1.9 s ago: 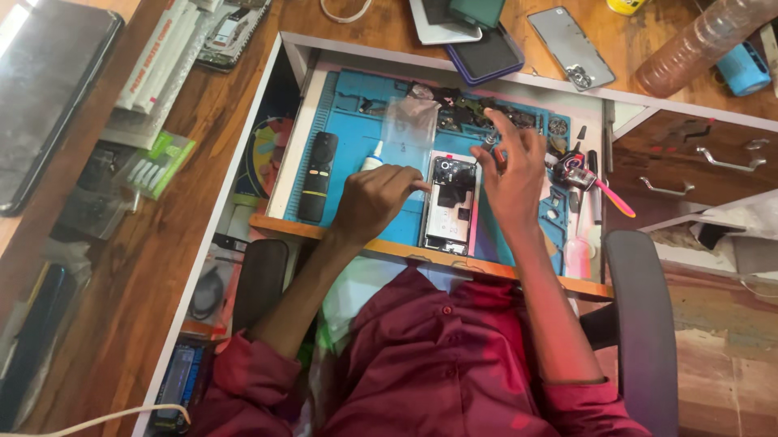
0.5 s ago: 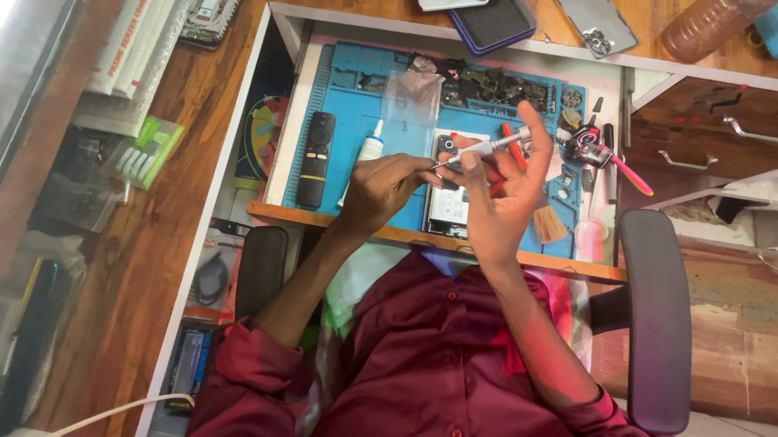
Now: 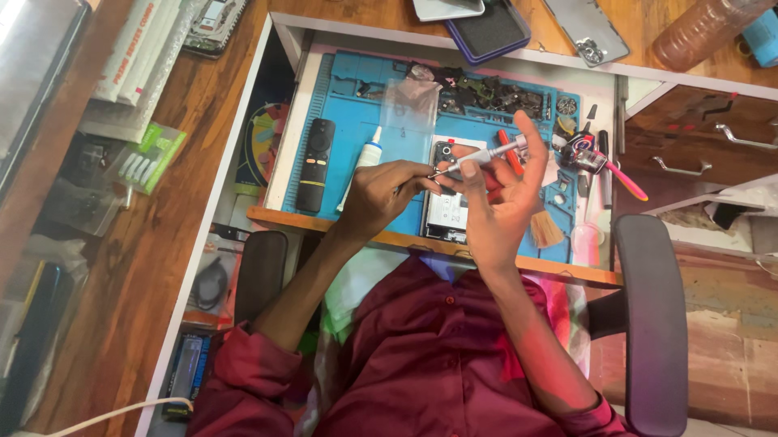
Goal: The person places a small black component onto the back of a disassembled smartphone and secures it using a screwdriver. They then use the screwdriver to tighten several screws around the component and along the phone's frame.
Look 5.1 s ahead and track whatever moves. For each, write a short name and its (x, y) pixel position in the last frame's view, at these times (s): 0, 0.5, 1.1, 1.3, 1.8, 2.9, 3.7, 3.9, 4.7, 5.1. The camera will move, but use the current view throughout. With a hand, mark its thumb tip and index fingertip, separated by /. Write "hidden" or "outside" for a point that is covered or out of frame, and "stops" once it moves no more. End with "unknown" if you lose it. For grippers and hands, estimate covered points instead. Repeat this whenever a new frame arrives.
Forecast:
silver precision screwdriver: (481, 157) (504, 147) (502, 134) (501, 134) (498, 131) (471, 135) (478, 126) (480, 131) (470, 131) (471, 136)
left hand: (431, 179)/(431, 168) (432, 179)/(428, 172) (433, 189)/(421, 187) (434, 190)/(420, 187) (433, 193)/(420, 190) (429, 197)/(420, 192) (418, 176)/(403, 175) (419, 182)/(401, 180) (419, 180)/(401, 179) (407, 161)/(401, 157)
right hand: (468, 162)/(520, 118) (492, 151)/(548, 110) (487, 136)/(524, 107) (486, 136)/(524, 106) (484, 134)/(524, 99) (476, 142)/(469, 106) (473, 141)/(476, 98) (474, 142)/(476, 102) (471, 140)/(465, 101) (482, 144)/(472, 102)

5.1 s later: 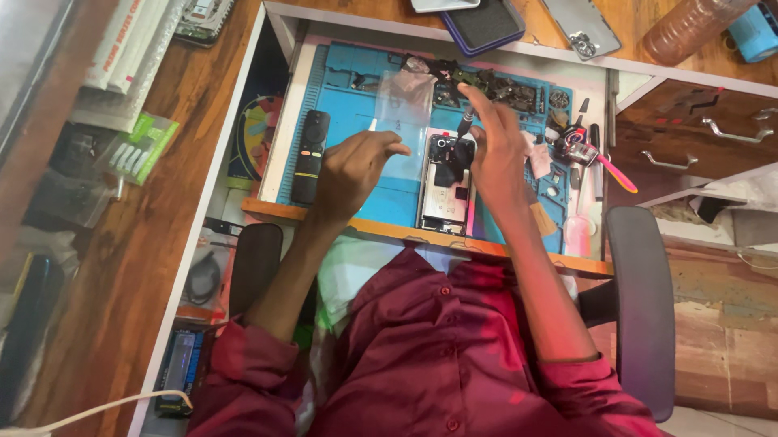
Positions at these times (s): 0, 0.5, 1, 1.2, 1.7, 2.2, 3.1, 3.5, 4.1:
silver precision screwdriver: (467, 121) (475, 117) (491, 125) (475, 142) (463, 147) (464, 147) (477, 125) (482, 128) (481, 113)
left hand: (402, 147)/(396, 142) (395, 144)/(396, 137) (414, 163)/(409, 154) (416, 167)/(416, 156) (417, 170)/(415, 159) (419, 170)/(416, 160) (410, 162)/(404, 156) stops
right hand: (478, 130)/(467, 86) (471, 131)/(473, 86) (474, 131)/(520, 91) (462, 151)/(512, 110) (448, 157)/(500, 113) (449, 156)/(501, 115) (460, 130)/(498, 90) (467, 129)/(504, 91) (469, 114)/(503, 80)

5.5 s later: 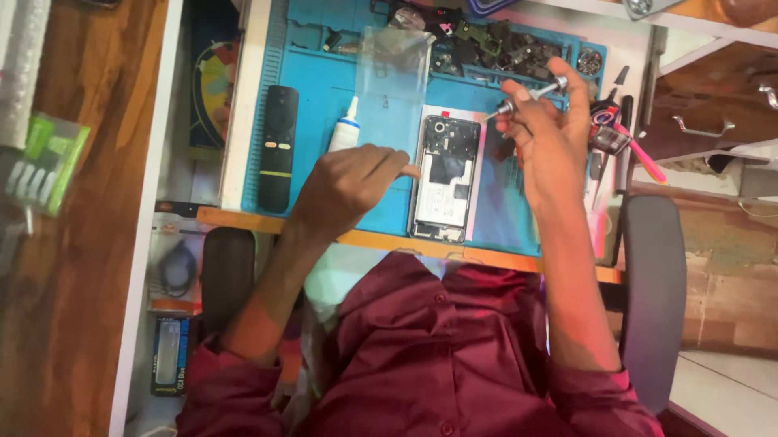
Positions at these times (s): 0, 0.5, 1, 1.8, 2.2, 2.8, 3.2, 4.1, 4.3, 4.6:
silver precision screwdriver: (523, 98) (503, 96) (502, 111) (502, 115) (502, 116) (500, 117) (498, 115) (463, 133) (463, 132) (467, 126)
left hand: (405, 171)/(399, 166) (415, 169)/(410, 164) (417, 181)/(410, 174) (414, 185)/(412, 180) (414, 186)/(413, 179) stops
right hand: (525, 97)/(554, 61) (495, 98)/(528, 62) (494, 111)/(527, 76) (489, 118)/(522, 82) (489, 119)/(523, 83) (487, 119)/(520, 84) (486, 118)/(520, 80) (484, 147)/(466, 110) (486, 142)/(468, 107) (485, 133)/(476, 98)

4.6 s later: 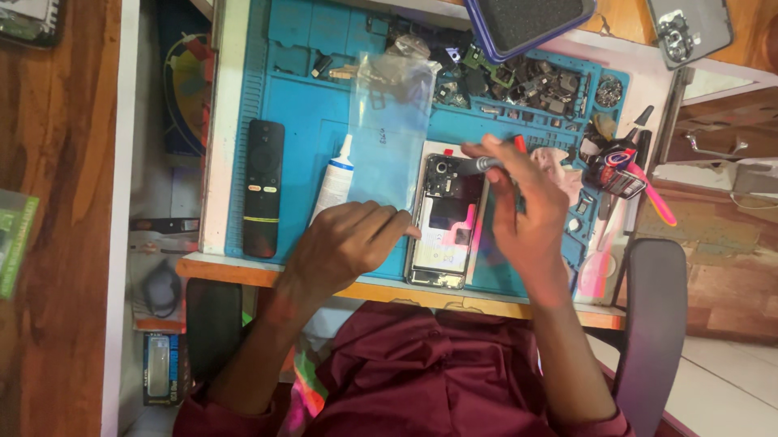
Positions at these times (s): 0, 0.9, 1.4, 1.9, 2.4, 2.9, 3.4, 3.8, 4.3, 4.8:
silver precision screwdriver: (475, 165) (468, 170) (470, 167) (470, 163) (497, 194) (469, 196) (476, 195) (559, 162) (532, 168) (509, 179)
left hand: (404, 230)/(402, 224) (406, 224)/(400, 219) (396, 214)/(398, 206) (394, 213)/(399, 205) (405, 219)/(401, 207) (396, 217)/(408, 202) (395, 219)/(406, 203) (403, 217)/(403, 205) (403, 221)/(404, 210) (403, 224)/(404, 213)
right hand: (494, 170)/(490, 138) (484, 178)/(468, 147) (493, 176)/(477, 140) (482, 167)/(490, 127) (494, 202)/(560, 153) (459, 208)/(521, 155) (467, 207)/(532, 154) (544, 166)/(612, 134) (520, 175)/(581, 133) (510, 186)/(540, 149)

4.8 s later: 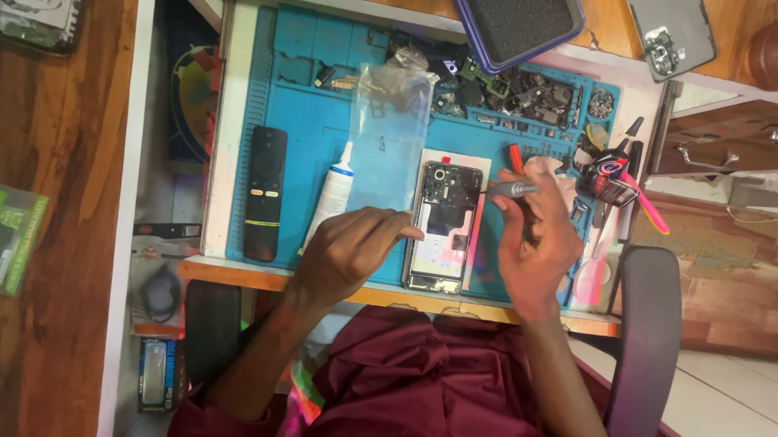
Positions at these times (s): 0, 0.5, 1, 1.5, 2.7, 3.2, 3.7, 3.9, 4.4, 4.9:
silver precision screwdriver: (511, 189) (514, 188) (508, 185) (509, 186) (499, 189) (507, 187) (503, 187) (524, 180) (465, 209) (465, 209)
left hand: (407, 232)/(409, 221) (409, 233)/(409, 222) (410, 232)/(410, 221) (408, 232)/(410, 223) (405, 225)/(405, 216) (397, 218)/(401, 207) (393, 217)/(400, 204) (395, 217)/(399, 203) (404, 216)/(405, 202) (405, 219)/(405, 202)
right hand: (511, 196)/(540, 161) (514, 196)/(546, 160) (509, 201)/(528, 163) (508, 198)/(535, 158) (510, 197)/(514, 162) (510, 202)/(520, 164) (515, 195)/(527, 156) (513, 189)/(569, 148) (451, 217)/(518, 172) (453, 218)/(519, 173)

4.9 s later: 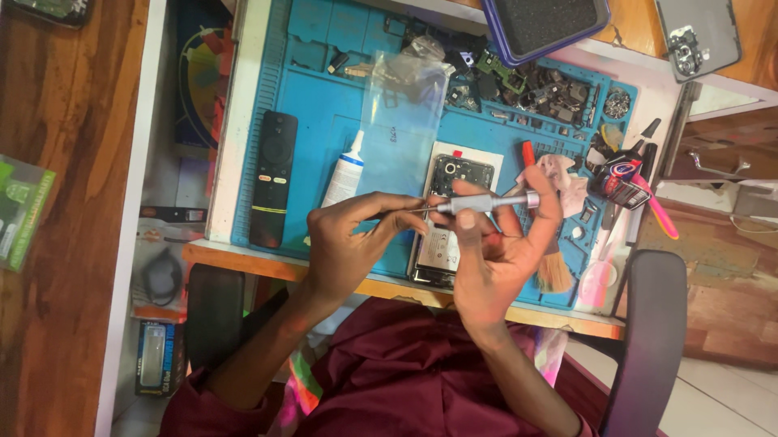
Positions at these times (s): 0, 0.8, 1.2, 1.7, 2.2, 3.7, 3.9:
silver precision screwdriver: (475, 204) (495, 163) (490, 165) (461, 172) (455, 178) stops
left hand: (414, 211)/(415, 194) (416, 203)/(413, 181) (417, 213)/(415, 193) (401, 208)/(414, 190) (404, 207)/(411, 187) (415, 237)/(420, 219) (415, 239)/(418, 221)
right hand: (463, 213)/(532, 170) (474, 169)/(529, 126) (470, 171)/(521, 129) (474, 186)/(473, 142) (475, 187)/(454, 146) (476, 185)/(447, 146) (469, 179)/(443, 144)

